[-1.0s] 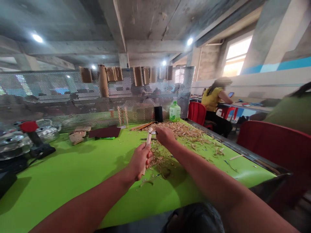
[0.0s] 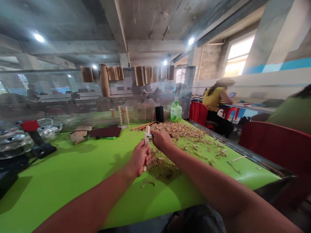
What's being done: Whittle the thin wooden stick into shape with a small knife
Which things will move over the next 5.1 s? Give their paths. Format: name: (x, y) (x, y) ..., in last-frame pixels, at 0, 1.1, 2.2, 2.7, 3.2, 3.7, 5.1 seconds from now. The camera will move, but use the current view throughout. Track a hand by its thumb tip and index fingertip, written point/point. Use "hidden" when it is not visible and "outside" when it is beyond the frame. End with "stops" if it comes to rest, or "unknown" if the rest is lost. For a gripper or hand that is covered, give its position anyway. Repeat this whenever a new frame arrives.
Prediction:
thin wooden stick: (146, 144) (150, 143) (143, 138) (143, 140) (146, 143) (153, 146) (154, 146)
small red and black utility knife: (152, 135) (166, 132) (154, 135) (150, 140) (152, 138) (171, 125) (172, 125)
left hand: (152, 143)/(150, 145) (152, 142)/(156, 143) (148, 142)/(147, 141) (149, 144)/(147, 143) (151, 146)/(150, 146) (159, 153)/(161, 152) (161, 152)/(162, 152)
right hand: (153, 136)/(152, 137) (157, 127)/(158, 130) (151, 136)/(151, 138) (151, 139)/(151, 141) (153, 137)/(153, 138) (171, 127)/(170, 127) (172, 127)/(172, 128)

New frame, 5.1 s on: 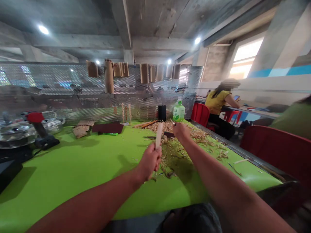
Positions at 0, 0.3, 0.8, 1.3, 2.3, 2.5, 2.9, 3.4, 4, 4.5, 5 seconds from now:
thin wooden stick: (157, 144) (149, 138) (149, 139) (165, 145) (152, 142) (166, 146) (153, 143) (154, 141) (148, 136) (150, 140) (176, 154)
small red and black utility knife: (175, 125) (159, 132) (155, 136) (177, 126) (160, 129) (162, 131) (165, 133) (164, 133) (152, 139) (156, 135) (180, 126)
left hand: (164, 151)/(165, 151) (152, 139)/(153, 142) (154, 142)/(154, 143) (168, 155)/(169, 154) (159, 147)/(160, 145) (166, 152)/(167, 151) (157, 145)/(156, 142) (159, 144)/(155, 148) (153, 143)/(150, 140) (157, 148)/(156, 143) (173, 161)/(172, 154)
right hand: (175, 127)/(174, 127) (160, 133)/(157, 133) (157, 135)/(157, 136) (174, 126)/(174, 128) (164, 129)/(162, 131) unknown

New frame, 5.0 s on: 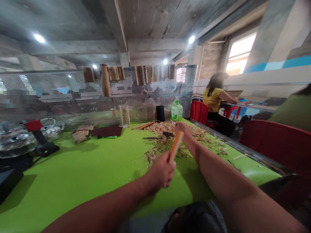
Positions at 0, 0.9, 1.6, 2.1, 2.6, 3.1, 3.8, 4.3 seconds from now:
thin wooden stick: (173, 153) (151, 146) (149, 141) (144, 137) (142, 135) (143, 134) (144, 129) (143, 129)
small red and black utility knife: (177, 125) (158, 131) (171, 125) (170, 129) (152, 136) (148, 137) stops
left hand: (170, 160)/(170, 153) (156, 148)/(155, 150) (154, 145)/(155, 143) (147, 139)/(148, 139) (147, 140)/(145, 138) (148, 140)/(146, 138) (148, 136)/(146, 137) (148, 136)/(147, 137)
right hand: (173, 126)/(172, 128) (159, 131)/(158, 134) (169, 128)/(169, 125) (164, 128)/(165, 131) (150, 137)/(153, 141) (150, 139)/(148, 139) (147, 138)/(145, 133) (148, 138)/(146, 134)

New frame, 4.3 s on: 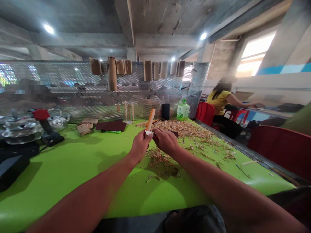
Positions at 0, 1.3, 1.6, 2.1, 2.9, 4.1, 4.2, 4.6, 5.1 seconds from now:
thin wooden stick: (149, 126) (151, 127) (150, 126) (149, 130) (155, 140) (168, 144) (156, 138) (152, 135) (154, 137)
small red and black utility knife: (154, 134) (155, 135) (155, 134) (158, 132) (166, 126) (174, 125) (175, 125) (164, 131) (160, 134)
left hand: (154, 134)/(152, 134) (153, 134)/(152, 138) (153, 133)/(151, 139) (154, 135)/(152, 134) (161, 145)/(160, 141) (168, 151)/(170, 148) (158, 143)/(161, 142) (155, 139)/(156, 138) (157, 140)/(158, 138)
right hand: (153, 136)/(151, 132) (156, 136)/(154, 133) (155, 136)/(153, 133) (155, 134)/(154, 132) (168, 130)/(166, 130) unknown

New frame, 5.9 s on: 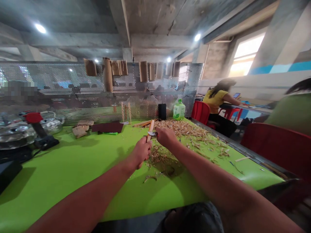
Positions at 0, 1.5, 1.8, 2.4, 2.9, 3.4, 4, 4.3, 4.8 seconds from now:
thin wooden stick: (149, 138) (163, 143) (150, 140) (153, 140) (152, 140) (156, 138) (144, 126) (139, 128) (130, 127)
small red and black utility knife: (155, 134) (178, 124) (160, 131) (161, 128) (166, 131) (172, 128) (170, 129) (163, 136) (153, 137)
left hand: (153, 142)/(153, 141) (165, 150)/(165, 153) (155, 141)/(153, 141) (160, 147)/(161, 143) (155, 143)/(154, 145) (156, 143)/(155, 147) (136, 125)/(133, 127) (143, 129)/(141, 127) (138, 127)/(138, 130)
right hand: (157, 133)/(155, 133) (175, 125)/(174, 125) (157, 132)/(155, 129) (163, 129)/(161, 128) (162, 121)/(161, 126) (165, 120)/(169, 124) (162, 124)/(163, 124) (153, 136)/(156, 134) (148, 143)/(150, 142)

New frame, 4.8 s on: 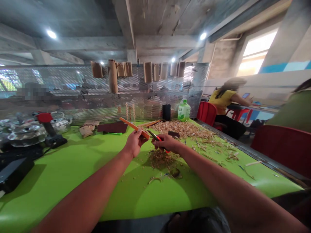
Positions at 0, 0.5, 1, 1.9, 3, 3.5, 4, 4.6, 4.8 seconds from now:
thin wooden stick: (135, 127) (147, 127) (137, 131) (156, 137) (149, 132) (151, 135) (173, 149) (149, 134) (150, 134)
small red and black utility knife: (158, 138) (164, 134) (163, 135) (175, 128) (158, 137) (159, 136) (182, 124) (158, 138) (158, 139)
left hand: (143, 127)/(143, 131) (151, 133)/(150, 135) (151, 135)/(146, 134) (152, 135)/(158, 139) (154, 141)/(152, 138) (157, 142)/(154, 140) (171, 156)/(171, 153) (155, 141)/(153, 140) (154, 141)/(152, 141)
right hand: (153, 144)/(154, 143) (157, 133)/(159, 135) (156, 132)/(159, 137) (168, 123)/(171, 126) (159, 138)/(156, 137) (162, 135)/(159, 133) (180, 127)/(178, 128) (159, 139)/(155, 138) (159, 139)/(156, 139)

